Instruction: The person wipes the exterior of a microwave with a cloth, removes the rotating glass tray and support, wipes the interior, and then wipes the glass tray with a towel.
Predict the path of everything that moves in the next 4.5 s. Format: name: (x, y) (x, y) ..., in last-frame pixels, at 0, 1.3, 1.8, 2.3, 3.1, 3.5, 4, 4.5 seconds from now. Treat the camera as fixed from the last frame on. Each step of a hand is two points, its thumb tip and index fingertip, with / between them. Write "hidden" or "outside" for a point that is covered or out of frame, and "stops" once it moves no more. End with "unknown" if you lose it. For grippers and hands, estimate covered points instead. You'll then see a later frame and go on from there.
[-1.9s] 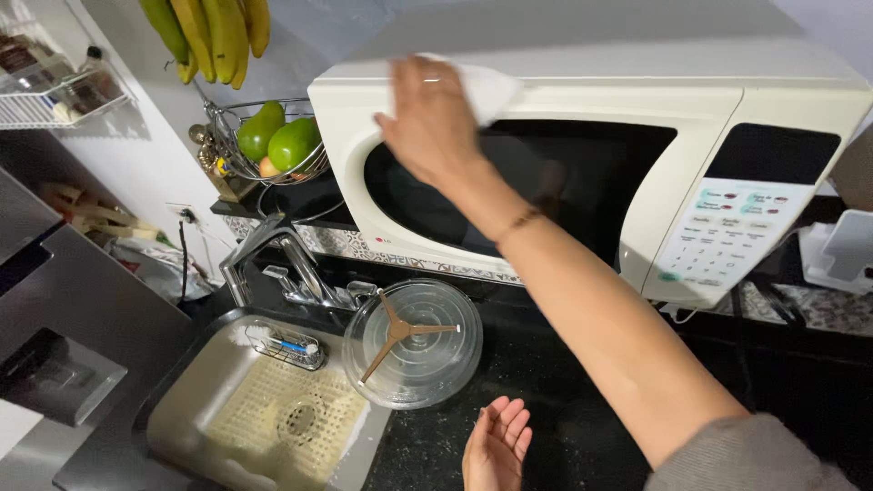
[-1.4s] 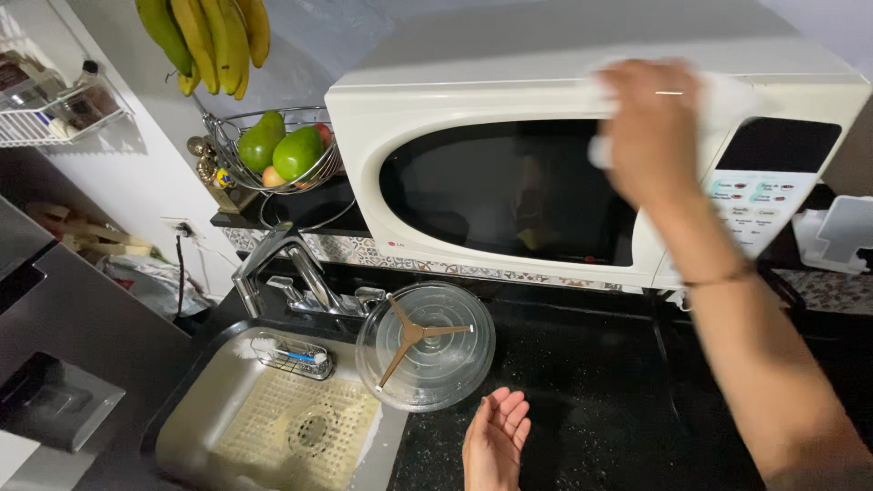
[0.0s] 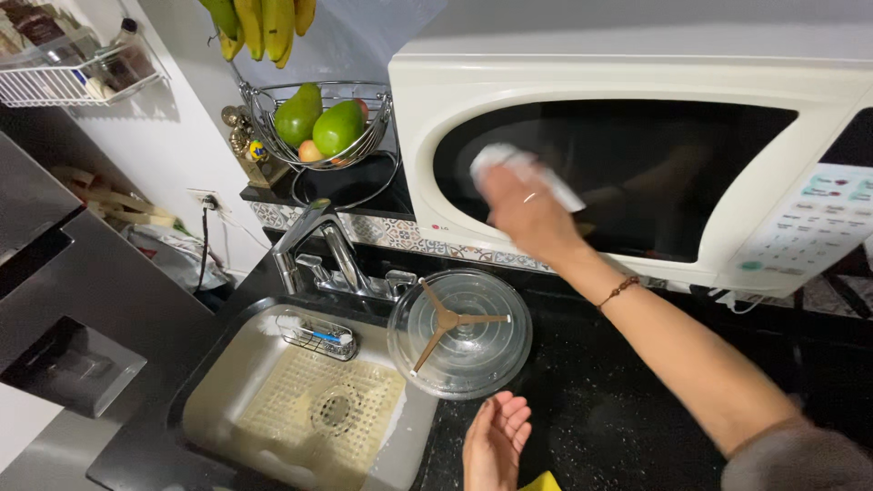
crumpled white wipe: (518, 166) outside outside (846, 193) (871, 199) (839, 277) (803, 295) (820, 291)
left hand: (488, 400)/(510, 394) outside unknown
right hand: (494, 213)/(481, 175) outside outside/(830, 73) (870, 199)/(789, 185) (790, 246)/(816, 217) (767, 303)/(753, 294) (727, 304)/(714, 294) (766, 305)/(749, 291)

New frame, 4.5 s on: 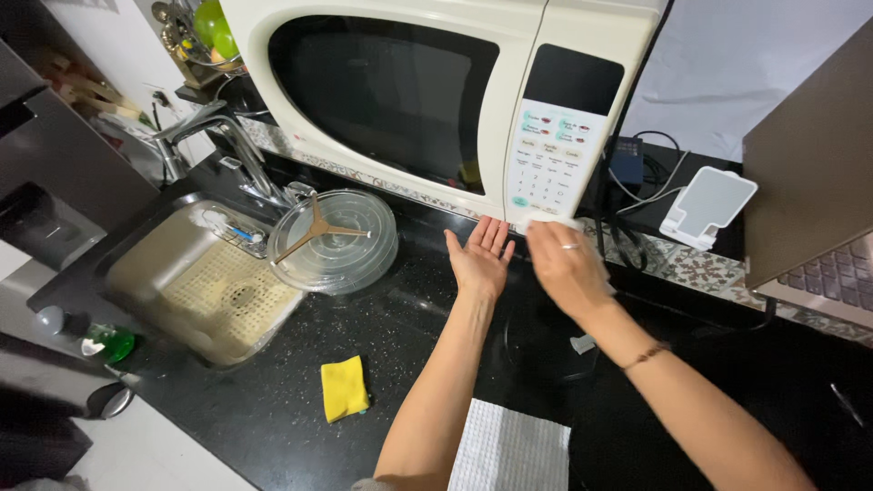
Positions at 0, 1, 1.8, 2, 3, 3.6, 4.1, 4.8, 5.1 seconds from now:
crumpled white wipe: (578, 235) (596, 178) (502, 336) (538, 296) (551, 260) (542, 259) (553, 262) (591, 255) (567, 246)
left hand: (444, 229)/(489, 214) (478, 318)/(506, 313) (505, 328)/(498, 312) (496, 279)/(495, 263) (528, 219)/(526, 223) (533, 222)/(531, 225) (523, 214)/(527, 225) (524, 220)/(525, 225) (515, 228)/(521, 225)
right hand: (534, 240)/(525, 227) (521, 182)/(514, 159) (518, 310)/(511, 299) (578, 296)/(581, 280) (558, 248)/(574, 232) (552, 232)/(569, 227) (566, 234)/(584, 230) (541, 233)/(541, 221) (511, 237)/(505, 219)

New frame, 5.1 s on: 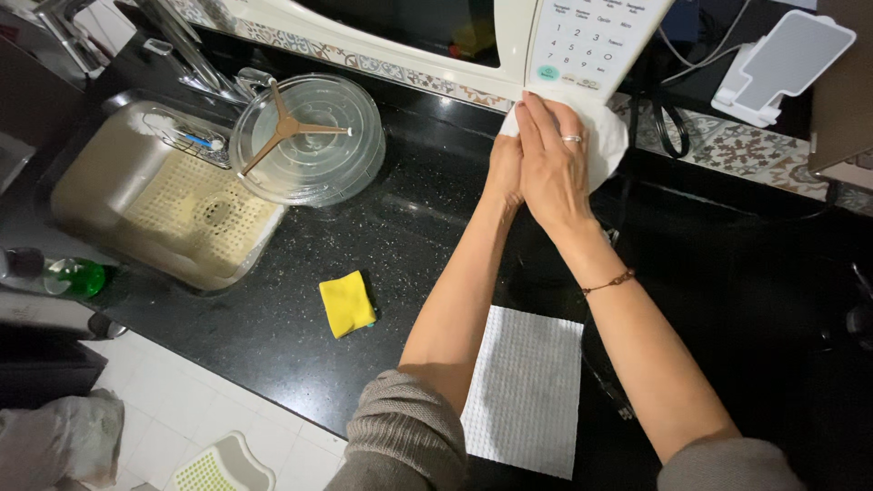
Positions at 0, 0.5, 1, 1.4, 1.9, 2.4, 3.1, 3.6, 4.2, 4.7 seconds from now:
crumpled white wipe: (597, 136) (597, 137) (581, 101) (612, 72) (670, 17) outside outside outside outside outside
left hand: (524, 116)/(531, 111) (491, 99)/(532, 101) (482, 114)/(534, 109) (480, 114)/(530, 111) (476, 116)/(536, 110) (477, 118)/(540, 107) (478, 123)/(540, 111) (491, 117)/(534, 116) (501, 111)/(529, 96) (491, 112)/(517, 97)
right hand: (527, 128)/(520, 104) (523, 132)/(519, 109) (574, 129)/(573, 93) (559, 131)/(564, 66) (583, 59)/(552, 4) outside outside outside outside outside

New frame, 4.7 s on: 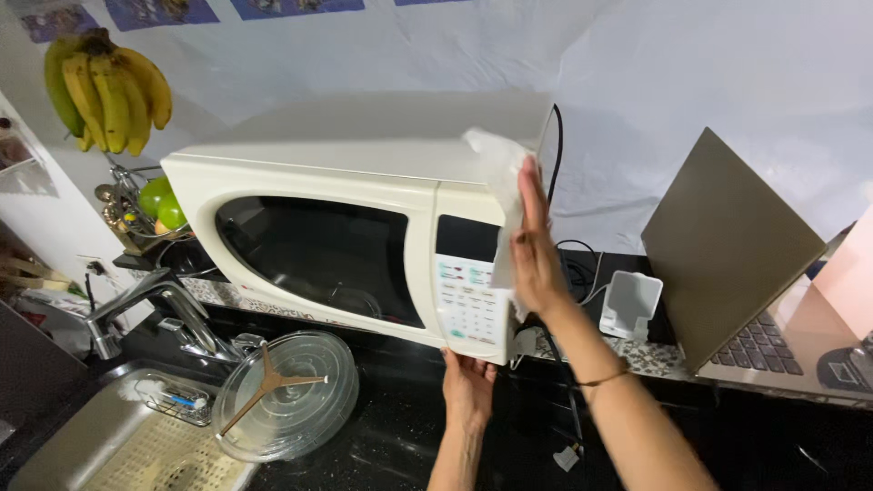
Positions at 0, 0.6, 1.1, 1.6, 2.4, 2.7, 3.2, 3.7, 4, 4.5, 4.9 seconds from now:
crumpled white wipe: (505, 184) (531, 280) (523, 297) (524, 274) (499, 394) (480, 407) (470, 409) (457, 378) (434, 379) outside outside
left hand: (443, 348)/(463, 333) (438, 350)/(459, 334) (439, 346)/(461, 338) (441, 347)/(462, 343) (442, 350)/(456, 349) (461, 396)/(481, 405) (421, 377)/(441, 368) (398, 361)/(439, 349) (401, 364)/(441, 355) outside outside
right hand: (522, 225)/(522, 170) (493, 303)/(516, 273) (515, 291)/(519, 254) (513, 269)/(524, 242) (489, 361)/(510, 358) (487, 402)/(490, 397) (492, 373)/(503, 369) (456, 403)/(461, 368) (451, 386)/(445, 368) outside outside

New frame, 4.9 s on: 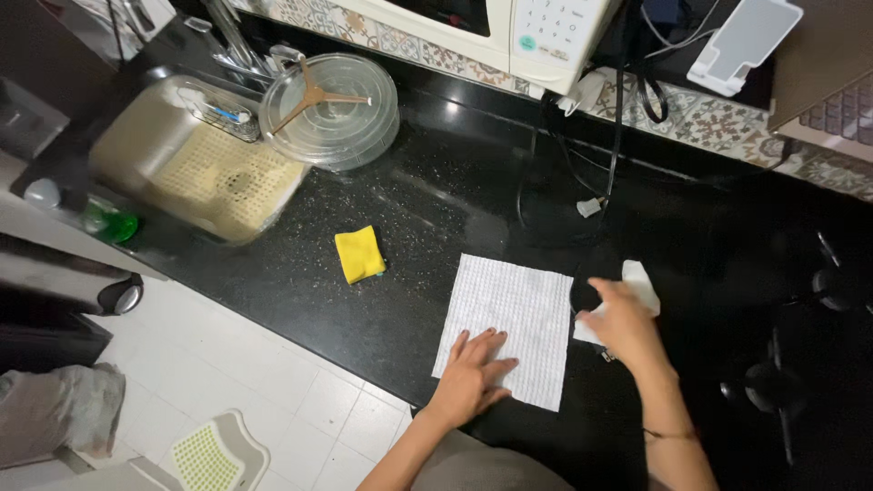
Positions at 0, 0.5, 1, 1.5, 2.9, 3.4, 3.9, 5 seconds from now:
textured white paper towel sheet: (507, 327) (503, 292) (455, 221) (421, 202) (255, 98) (274, 153) (351, 225) (388, 304)
brown three-armed turntable support: (312, 94) (312, 94) (312, 94) (312, 94) (215, 148) (212, 133) (321, 169) (346, 262)
left hand: (507, 389)/(514, 363) (475, 327)/(483, 308) (359, 205)/(360, 201) (282, 123)/(285, 124) (208, 189)/(229, 197) (182, 171)/(188, 177) (362, 256)/(368, 257) (343, 266)/(352, 276)
right hand: (585, 316)/(596, 278) (537, 310)/(500, 302) (458, 240)/(431, 225) (408, 194)/(400, 184) (229, 158)/(251, 153) (229, 149)/(254, 158) (335, 187)/(337, 200) (366, 297)/(368, 308)

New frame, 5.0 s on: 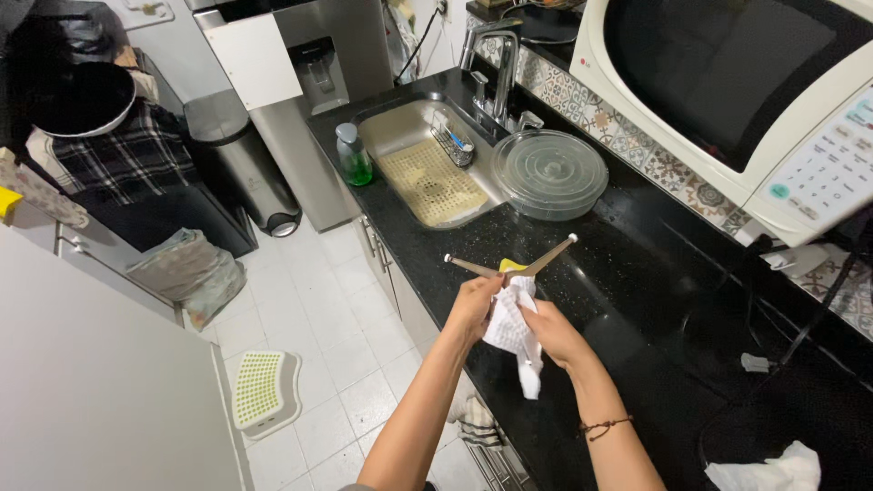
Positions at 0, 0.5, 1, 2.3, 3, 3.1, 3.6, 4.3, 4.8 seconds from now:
textured white paper towel sheet: (514, 327) (554, 251) (540, 305) (524, 309) (494, 303) (498, 308) (508, 312) (493, 290) (522, 218)
brown three-armed turntable support: (510, 273) (501, 282) (502, 289) (506, 289) (511, 293) (512, 296) (498, 249) (497, 275) (497, 294)
left hand: (503, 275)/(504, 287) (487, 263)/(491, 280) (496, 315)/(502, 324) (501, 324)/(506, 343) (500, 318)/(497, 339) (498, 320)/(494, 340) (494, 325)/(483, 346) (488, 320)/(464, 334) (478, 321)/(489, 341)
right hand: (513, 306)/(509, 316) (525, 289)/(540, 286) (521, 283)/(531, 293) (521, 301)/(522, 300) (508, 295)/(507, 264) (504, 295)/(510, 274) (499, 291)/(493, 281) (491, 255)/(487, 255) (510, 241)/(511, 238)

